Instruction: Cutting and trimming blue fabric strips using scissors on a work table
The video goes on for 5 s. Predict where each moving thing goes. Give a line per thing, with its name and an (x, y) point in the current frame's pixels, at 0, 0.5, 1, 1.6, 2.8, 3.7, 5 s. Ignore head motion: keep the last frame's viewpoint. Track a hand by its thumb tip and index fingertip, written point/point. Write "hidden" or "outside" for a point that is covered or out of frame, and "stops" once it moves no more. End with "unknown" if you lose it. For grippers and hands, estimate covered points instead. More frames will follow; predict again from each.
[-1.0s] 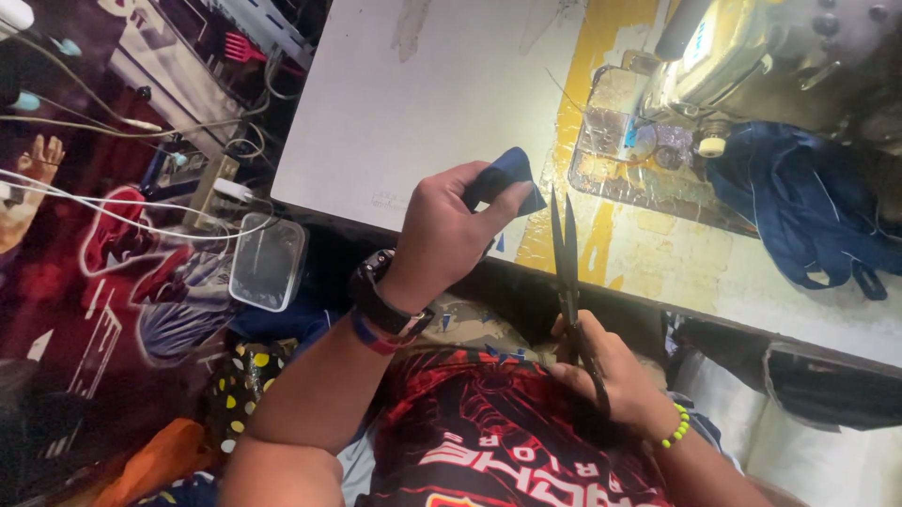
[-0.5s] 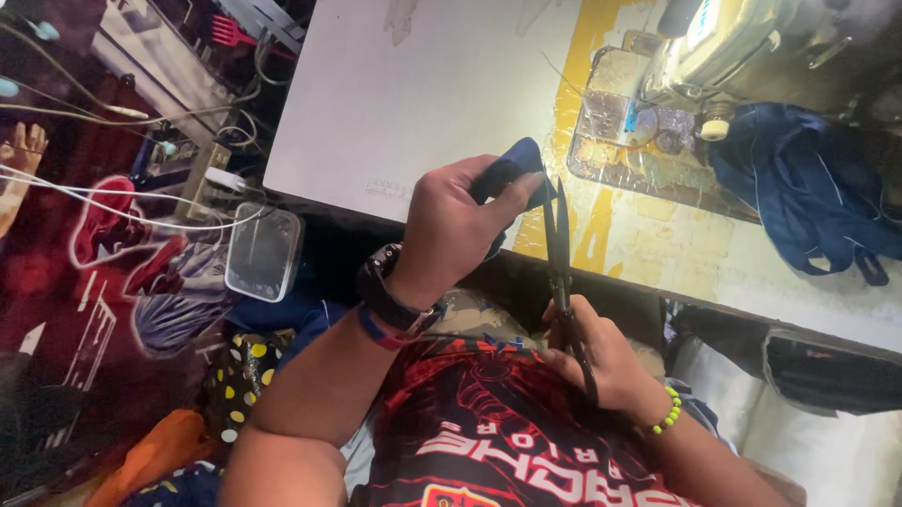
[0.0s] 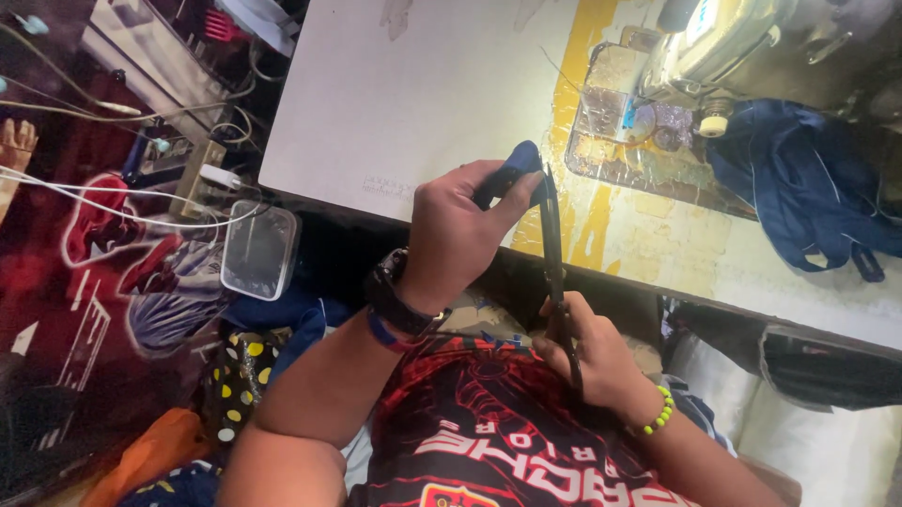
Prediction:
black scissors: (555, 279) (559, 282) (614, 302) (708, 204) (707, 187) stops
folded blue fabric strip: (516, 172) (519, 176) (524, 186) (603, 310) (462, 373) hidden (477, 380)
white and blue jersey: hidden hidden hidden hidden (678, 283) (587, 391) (549, 377)
left hand: (539, 172)/(530, 173) (543, 178)/(536, 183) (544, 191)/(539, 200) (622, 312)/(636, 318) (494, 398)/(507, 381) (612, 340)/(631, 443) (468, 238)/(478, 332)
right hand: (536, 344)/(544, 314) (540, 344)/(550, 320) (584, 368)/(598, 338) (673, 220)/(721, 232) (723, 312)/(734, 322) (657, 424)/(629, 371) (560, 279)/(558, 264)

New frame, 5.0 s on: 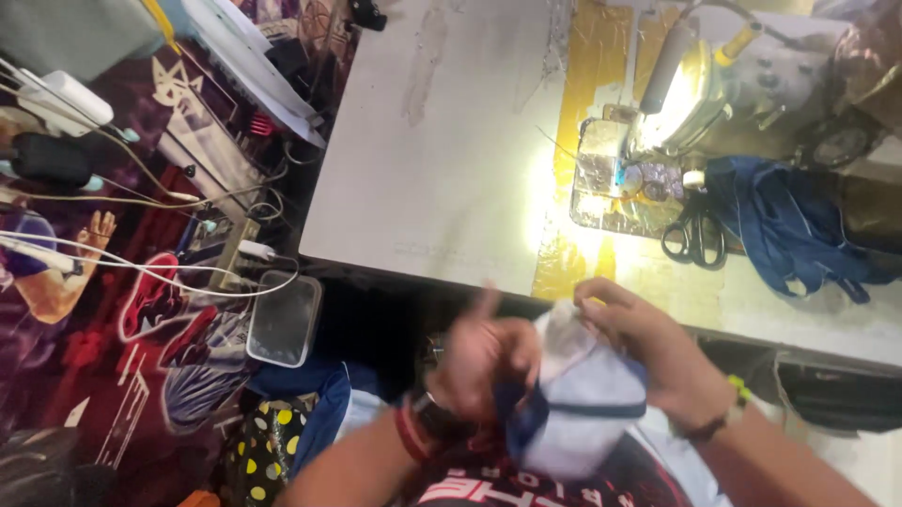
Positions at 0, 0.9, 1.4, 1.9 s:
white and blue jersey: (585, 401) (672, 323) (582, 273) (469, 210)
left hand: (496, 284)/(516, 365) (436, 327)/(445, 308) unknown
right hand: (583, 312)/(579, 299) (775, 245)/(777, 245) unknown

